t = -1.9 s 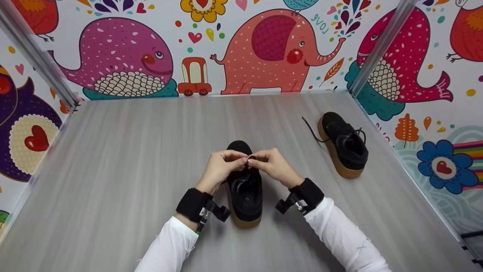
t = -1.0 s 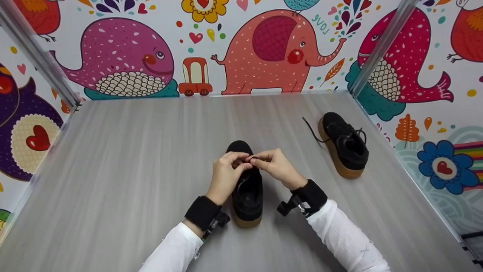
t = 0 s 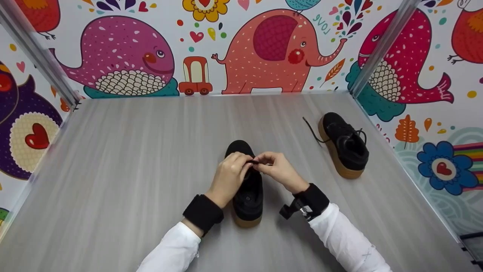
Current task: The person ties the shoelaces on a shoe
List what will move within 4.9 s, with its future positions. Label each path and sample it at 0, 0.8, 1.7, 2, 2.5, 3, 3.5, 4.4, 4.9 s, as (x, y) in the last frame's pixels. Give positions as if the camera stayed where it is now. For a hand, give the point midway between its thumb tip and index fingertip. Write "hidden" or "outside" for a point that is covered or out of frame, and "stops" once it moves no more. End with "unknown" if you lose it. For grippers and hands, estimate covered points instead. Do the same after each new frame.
left hand: (252, 165) (250, 164) (249, 165) (250, 164) (253, 164) (248, 166) (242, 168) (227, 173) (230, 174)
right hand: (253, 168) (251, 168) (249, 168) (250, 168) (253, 167) (256, 169) (261, 169) (271, 168) (265, 168)

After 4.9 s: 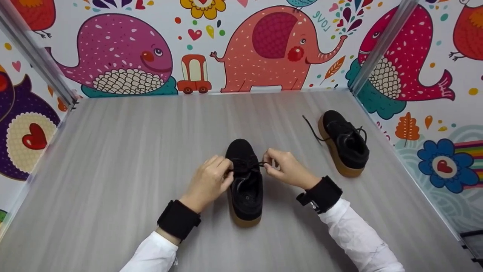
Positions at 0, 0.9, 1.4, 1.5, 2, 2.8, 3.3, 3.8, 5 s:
black sneaker with tan sole: (244, 183) (245, 183) (244, 183) (244, 183) (245, 183) (245, 183) (244, 183) (245, 182) (193, 155)
left hand: (230, 174) (226, 176) (222, 178) (221, 179) (213, 179) (225, 179) (232, 182) (238, 180) (185, 161)
right hand: (265, 167) (266, 166) (273, 168) (272, 169) (273, 171) (269, 175) (267, 183) (259, 183) (205, 155)

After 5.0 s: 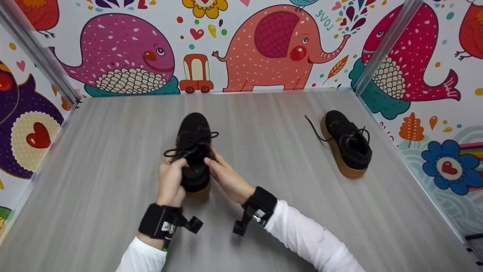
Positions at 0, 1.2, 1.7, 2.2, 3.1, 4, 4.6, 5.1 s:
black sneaker with tan sole: (194, 155) (126, 150) (122, 152) stops
black sneaker with tan sole: (346, 144) (346, 144) (346, 144) (346, 144) (346, 144) (346, 144) (346, 144) (337, 140)
left hand: (186, 161) (114, 154) (109, 159) (104, 152) (232, 158) (275, 173) (272, 172) (267, 173)

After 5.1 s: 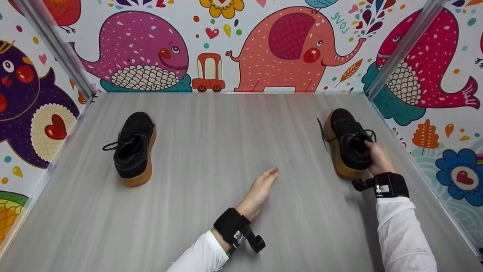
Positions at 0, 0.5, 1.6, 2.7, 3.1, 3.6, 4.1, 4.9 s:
black sneaker with tan sole: (349, 144) (324, 140) (275, 147) (251, 170) (246, 179) stops
left hand: (277, 173) (277, 173) (263, 157) (224, 147) (232, 156) (235, 156) (239, 158) (239, 152)
right hand: (361, 143) (339, 141) (289, 146) (265, 166) (260, 173) unknown

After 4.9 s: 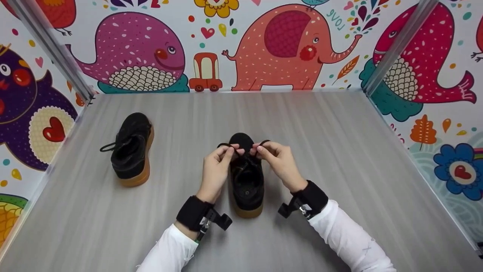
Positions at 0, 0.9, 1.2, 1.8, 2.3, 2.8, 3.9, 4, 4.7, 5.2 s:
left hand: (236, 150) (248, 135) (256, 135) (264, 138) (254, 136) (244, 144) (213, 157) (213, 159) (217, 166) (220, 161)
right hand: (255, 151) (245, 147) (246, 151) (247, 153) (245, 153) (244, 152) (245, 148) stops

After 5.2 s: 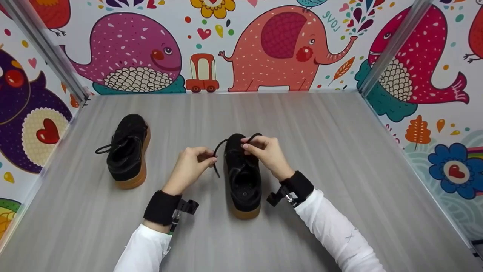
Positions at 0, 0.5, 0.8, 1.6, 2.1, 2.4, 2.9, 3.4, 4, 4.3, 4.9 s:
left hand: (217, 162) (233, 158) (240, 163) (245, 169) (239, 157) (244, 159) (240, 157) (222, 154) (198, 163) (188, 169) (176, 177)
right hand: (242, 149) (243, 148) (243, 148) (244, 150) (244, 150) (243, 150) (244, 149) (245, 149) (254, 152) (258, 155) (265, 162)

